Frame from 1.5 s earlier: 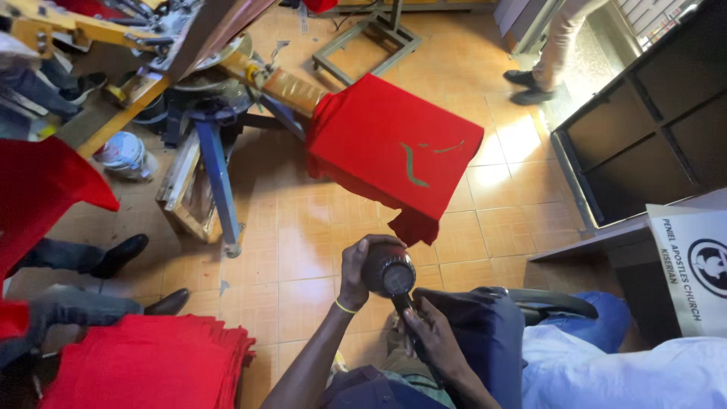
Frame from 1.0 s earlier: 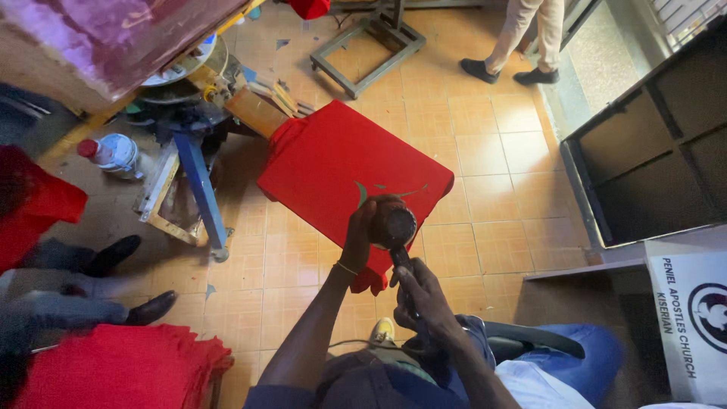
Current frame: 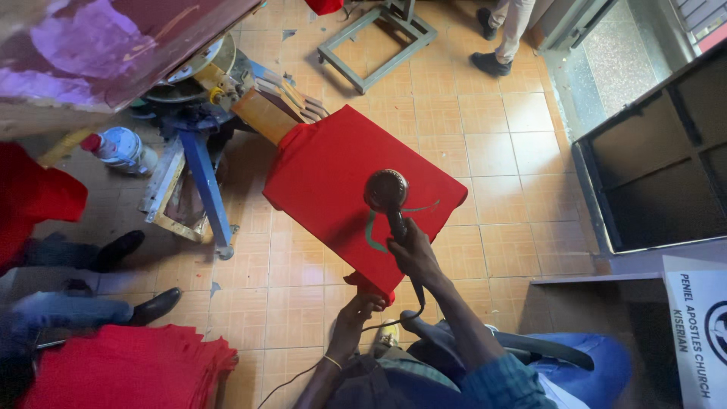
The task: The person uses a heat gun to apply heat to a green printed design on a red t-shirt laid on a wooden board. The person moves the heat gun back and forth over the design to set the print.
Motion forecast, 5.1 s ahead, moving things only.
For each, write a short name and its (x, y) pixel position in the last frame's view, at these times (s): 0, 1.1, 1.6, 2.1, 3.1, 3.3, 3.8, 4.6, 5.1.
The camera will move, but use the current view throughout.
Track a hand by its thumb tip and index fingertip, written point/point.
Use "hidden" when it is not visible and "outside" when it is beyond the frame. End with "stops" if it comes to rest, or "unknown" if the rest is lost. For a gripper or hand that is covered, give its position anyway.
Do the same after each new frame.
black corded heat gun: (387, 197) (411, 212) (409, 199) (403, 182) (462, 182) (480, 155) (421, 182) (392, 187) (381, 204)
left hand: (371, 303)/(380, 300) (387, 294)/(393, 298) (368, 279)/(375, 280) (391, 223)/(394, 220) (464, 284)/(461, 290) (443, 310)/(436, 315) (411, 278)/(425, 278) (413, 254)/(426, 257) (397, 264)/(411, 261)
right hand: (388, 241)/(397, 236) (411, 256)/(418, 252) (406, 247)/(412, 242) (429, 215)/(429, 208) (498, 213)/(492, 209) (502, 193)/(500, 188) (459, 208)/(452, 202) (430, 211)/(424, 207) (421, 224)/(414, 221)

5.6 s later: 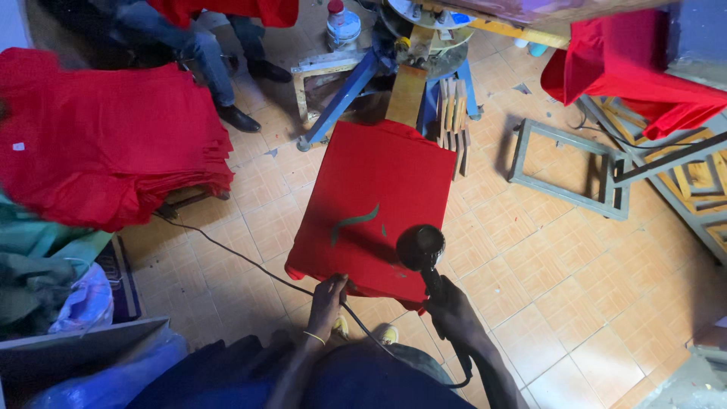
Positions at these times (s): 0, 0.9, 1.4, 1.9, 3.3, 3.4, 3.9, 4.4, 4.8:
black corded heat gun: (421, 252) (368, 231) (398, 241) (360, 205) (415, 263) (417, 265) (408, 270) (407, 265) (409, 258)
left hand: (345, 275)/(350, 292) (323, 260)/(337, 274) (334, 264)/(347, 275) (315, 264)/(332, 273) (333, 264)/(347, 275) stops
right hand: (419, 298)/(423, 294) (378, 277)/(380, 270) (404, 290)/(408, 267) (367, 254)/(369, 245) (414, 311)/(414, 302) (409, 311)/(417, 305) (411, 315)/(417, 314) (409, 310)/(412, 308) (413, 302)/(416, 297)

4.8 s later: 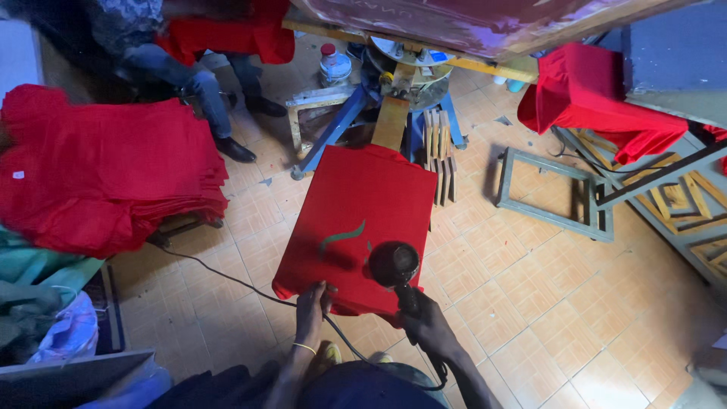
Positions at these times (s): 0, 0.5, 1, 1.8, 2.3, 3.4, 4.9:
black corded heat gun: (395, 269) (352, 244) (382, 255) (386, 254) (396, 259) (351, 235) (372, 243)
left hand: (323, 281)/(336, 292) (318, 281)/(330, 289) (323, 282)/(335, 292) (325, 280)/(337, 292) (320, 290)/(330, 300) (324, 312)/(331, 326) (327, 302)/(332, 305)
right hand: (400, 312)/(403, 308) (362, 284)/(365, 278) (394, 292)/(393, 287) (397, 298)/(401, 291) (399, 304)/(403, 299) (357, 278)/(360, 271) (379, 286)/(384, 279)

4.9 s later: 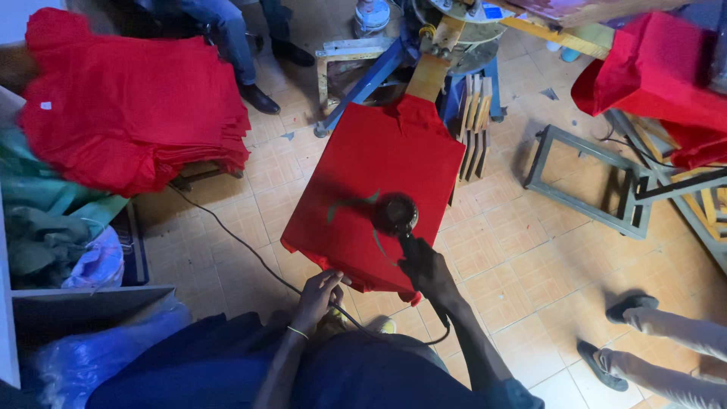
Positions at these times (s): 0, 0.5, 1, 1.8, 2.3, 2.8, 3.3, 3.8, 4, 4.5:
black corded heat gun: (396, 219) (346, 203) (389, 197) (404, 231) (349, 202) (399, 222) (418, 255) (458, 242) (458, 240) (417, 213)
left hand: (343, 271)/(347, 275) (328, 272)/(336, 279) (333, 274)/(341, 282) (340, 273)/(347, 280) (328, 272)/(337, 278) (340, 273)/(346, 280) (349, 274)/(357, 285) (345, 273)/(353, 284) (346, 272)/(354, 284) (331, 275)/(340, 285)
right hand: (399, 264)/(405, 258) (357, 246)/(359, 241) (394, 239)/(396, 233) (409, 274)/(410, 266) (360, 245)/(364, 238) (407, 270)/(411, 260) (422, 299)/(425, 292) (444, 286)/(447, 280) (443, 283)/(447, 280) (414, 253)/(422, 241)

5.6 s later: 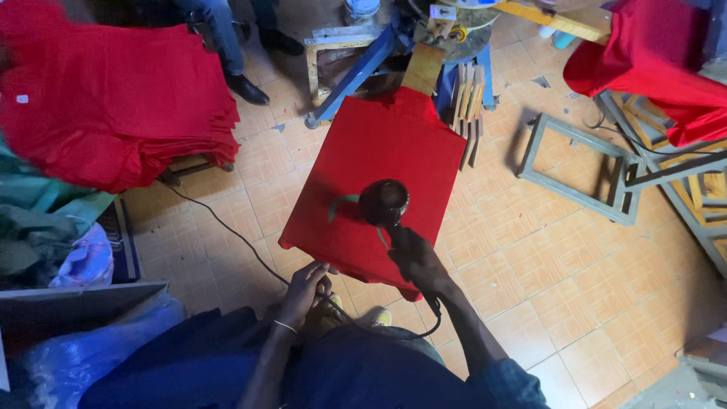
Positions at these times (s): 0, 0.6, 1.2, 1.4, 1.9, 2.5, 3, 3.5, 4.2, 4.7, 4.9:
black corded heat gun: (385, 208) (437, 254) (400, 202) (386, 191) (348, 205) (404, 240) (416, 247) (427, 238) (439, 202) (409, 191) (377, 207)
left hand: (328, 264)/(336, 270) (346, 275)/(352, 286) (331, 268)/(336, 275) (327, 268)/(334, 274) (320, 264)/(328, 270) (339, 269)/(344, 276) (343, 275)/(351, 283) (329, 271)/(338, 281) (322, 278)/(331, 283) (316, 279)/(325, 282) (316, 276)/(326, 280)
right hand: (389, 253)/(390, 248) (438, 302)/(441, 298) (398, 248)/(403, 243) (383, 234)/(387, 235) (361, 251)/(361, 243) (412, 282)/(415, 277) (418, 292)/(423, 287) (421, 284)/(428, 280) (431, 244)/(434, 244) (402, 231)/(408, 230) (380, 248)/(384, 244)

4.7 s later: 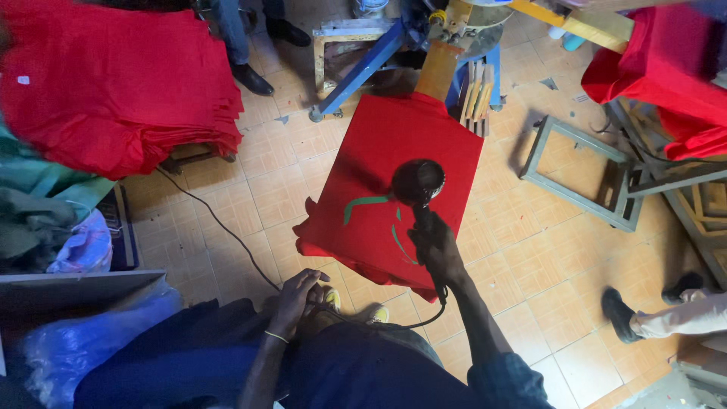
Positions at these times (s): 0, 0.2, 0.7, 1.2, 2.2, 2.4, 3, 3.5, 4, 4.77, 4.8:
black corded heat gun: (418, 189) (385, 203) (364, 205) (407, 218) (426, 187) (399, 193) (402, 230) (430, 263) (402, 202) (402, 202) (400, 208)
left hand: (318, 272)/(328, 275) (320, 269)/(329, 273) (315, 269)/(325, 273) (328, 270)/(337, 275) (326, 269)/(335, 274) (321, 269)/(331, 272) (339, 270)/(346, 276) (348, 272)/(355, 282) (326, 268)/(335, 273) stops
right hand: (409, 229)/(415, 228) (386, 245)/(390, 241) (373, 247)/(377, 241) (407, 263)/(413, 260) (408, 229)/(414, 229) (393, 234)/(396, 234) (404, 271)/(410, 265) (423, 306)/(429, 300) (393, 247)/(399, 243) (398, 244)/(406, 242) (396, 250)/(404, 247)

